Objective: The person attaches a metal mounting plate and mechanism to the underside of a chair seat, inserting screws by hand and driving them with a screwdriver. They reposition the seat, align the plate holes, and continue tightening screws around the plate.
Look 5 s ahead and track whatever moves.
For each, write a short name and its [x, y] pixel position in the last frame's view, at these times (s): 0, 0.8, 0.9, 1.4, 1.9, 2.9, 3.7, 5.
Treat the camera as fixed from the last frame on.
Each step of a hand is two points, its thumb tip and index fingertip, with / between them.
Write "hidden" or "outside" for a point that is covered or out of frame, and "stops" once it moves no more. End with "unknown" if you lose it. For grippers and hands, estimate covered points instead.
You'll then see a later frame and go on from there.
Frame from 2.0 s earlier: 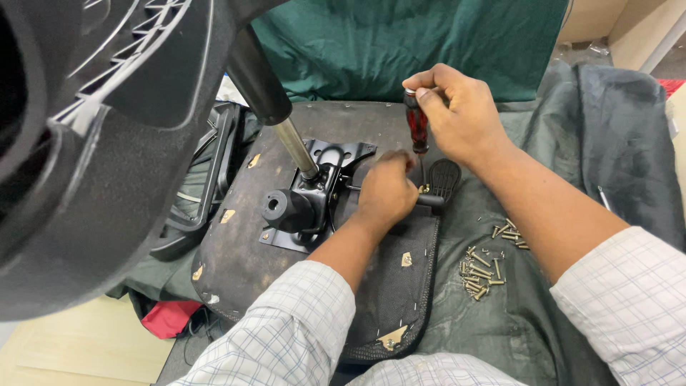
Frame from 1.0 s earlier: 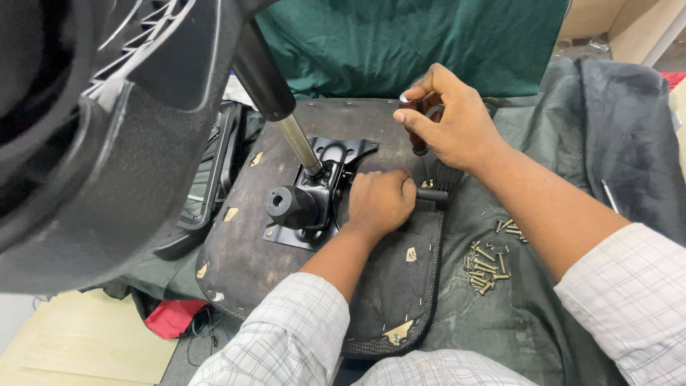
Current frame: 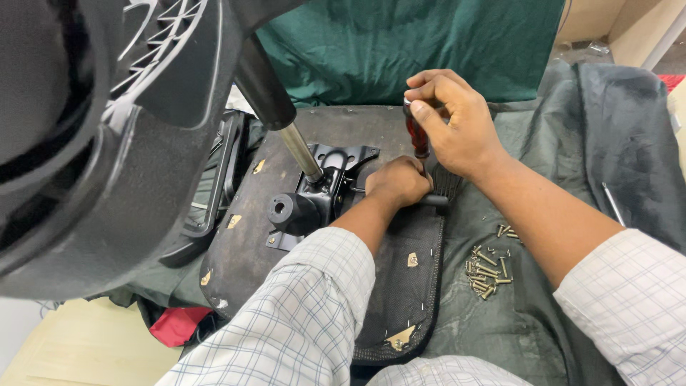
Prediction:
red and black handled screwdriver: [419, 140] [418, 147] [422, 147] [429, 146] [429, 145] [424, 142] [425, 140] [439, 142]
left hand: [429, 179]/[422, 175] [409, 203]/[434, 188] [410, 191]/[428, 190] [419, 187]/[430, 183] [420, 187]/[429, 183] [417, 185]/[429, 181] [419, 184]/[432, 182] [426, 188]/[432, 182]
right hand: [414, 105]/[414, 100] [410, 119]/[415, 108] [410, 123]/[422, 107] [420, 121]/[430, 104] [416, 122]/[431, 105] [424, 115]/[425, 109] [423, 111]/[419, 97] [439, 112]/[445, 104]

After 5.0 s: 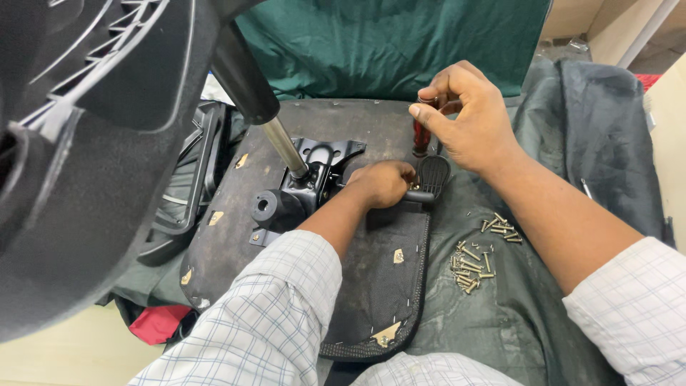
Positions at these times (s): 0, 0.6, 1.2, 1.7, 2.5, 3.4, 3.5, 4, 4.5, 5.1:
red and black handled screwdriver: [421, 138] [414, 138] [416, 140] [418, 142] [411, 141] [405, 142] [407, 146] [412, 141] stops
right hand: [421, 108]/[427, 99] [421, 106]/[417, 99] [417, 111]/[423, 102] [416, 116]/[423, 104] [404, 117]/[411, 103] [395, 117]/[402, 106] [393, 121]/[407, 109] [403, 107]/[411, 89] [410, 110]/[410, 88] [405, 115]/[407, 95]

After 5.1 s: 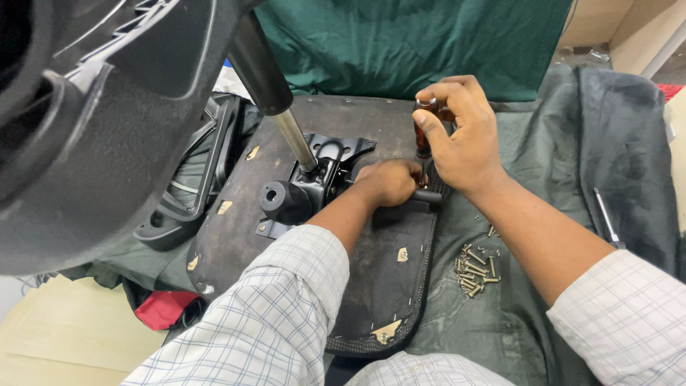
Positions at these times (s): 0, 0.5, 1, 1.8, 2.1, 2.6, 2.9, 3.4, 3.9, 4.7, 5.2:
left hand: [415, 182]/[421, 180] [415, 183]/[420, 182] [413, 184]/[421, 183] [411, 183]/[421, 179] [410, 183]/[422, 179] [408, 182]/[420, 180] [408, 184]/[421, 181] [410, 184]/[421, 177] [437, 156]/[416, 138] [433, 157]/[412, 134] [431, 150]/[420, 128]
right hand: [420, 114]/[424, 94] [429, 109]/[426, 92] [419, 110]/[429, 95] [419, 107]/[425, 96] [414, 112]/[427, 100] [427, 107]/[424, 94] [428, 109]/[429, 91] [422, 110]/[426, 96] [422, 104]/[435, 101] [421, 116]/[422, 100] [411, 129]/[421, 114]

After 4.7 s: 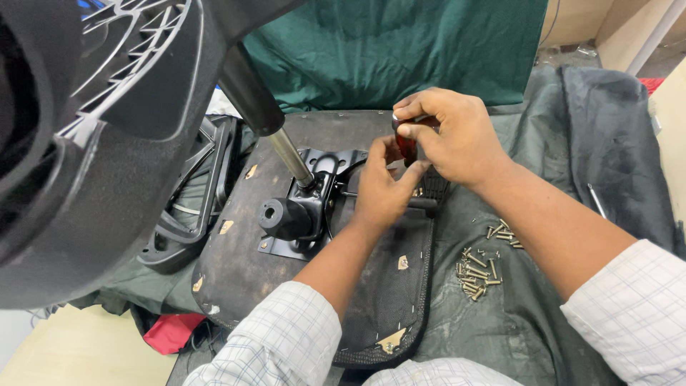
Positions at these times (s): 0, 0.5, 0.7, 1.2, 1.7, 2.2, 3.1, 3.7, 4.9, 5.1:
red and black handled screwdriver: [407, 150] [404, 155] [400, 154] [386, 162] [401, 159] [398, 156] [410, 142] [398, 159] stops
left hand: [423, 166]/[400, 145] [420, 159]/[407, 139] [408, 161]/[407, 152] [410, 165]/[402, 143] [411, 165]/[398, 140] [417, 160]/[411, 144] [416, 151]/[406, 142] [436, 200]/[414, 189] stops
right hand: [404, 128]/[404, 114] [397, 141]/[406, 126] [397, 134]/[397, 123] [377, 151]/[382, 136] [388, 149]/[400, 131] [398, 141]/[401, 128] [415, 124]/[406, 112] [386, 135]/[382, 125] [392, 146]/[393, 127] [392, 141]/[391, 122]

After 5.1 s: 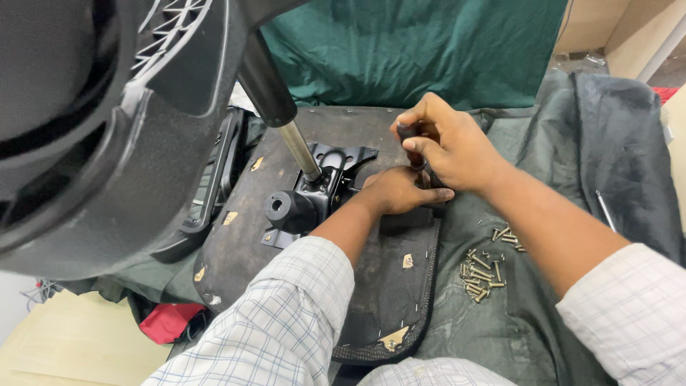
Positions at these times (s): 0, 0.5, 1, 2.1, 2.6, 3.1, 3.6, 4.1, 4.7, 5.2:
red and black handled screwdriver: [415, 158] [416, 156] [416, 151] [416, 138] [413, 149] [413, 150] [413, 150] [419, 151] [423, 152] [411, 154]
left hand: [450, 198]/[426, 185] [453, 198]/[429, 191] [445, 198]/[427, 188] [445, 199]/[429, 185] [447, 197]/[427, 188] [434, 179]/[423, 169] [432, 172]/[422, 161] [434, 170]/[431, 160] [437, 175]/[418, 160] [427, 165]/[425, 161]
right hand: [408, 138]/[408, 118] [413, 140]/[411, 114] [420, 136]/[415, 113] [402, 138]/[415, 108] [409, 130]/[411, 118] [405, 131]/[413, 115] [411, 128]/[407, 114] [404, 124]/[418, 114] [410, 125]/[425, 110] [411, 134]/[410, 117]

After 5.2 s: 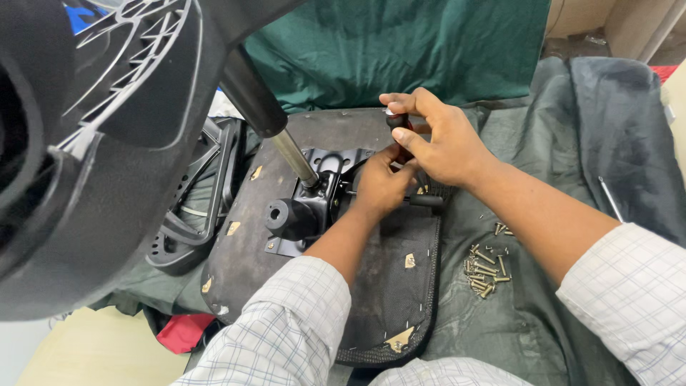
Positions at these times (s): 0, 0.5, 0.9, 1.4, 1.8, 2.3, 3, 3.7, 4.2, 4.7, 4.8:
red and black handled screwdriver: [403, 150] [403, 148] [400, 145] [405, 134] [409, 133] [406, 137] [407, 134] [410, 143] [407, 142] [398, 148] [396, 148]
right hand: [400, 131]/[398, 113] [404, 129]/[400, 112] [403, 133]/[394, 105] [399, 136]/[402, 101] [396, 141]/[410, 105] [396, 143]/[412, 108] [399, 132]/[413, 111] [404, 134]/[395, 104] [409, 142]/[395, 105] [402, 148]/[381, 112] [401, 147]/[378, 112]

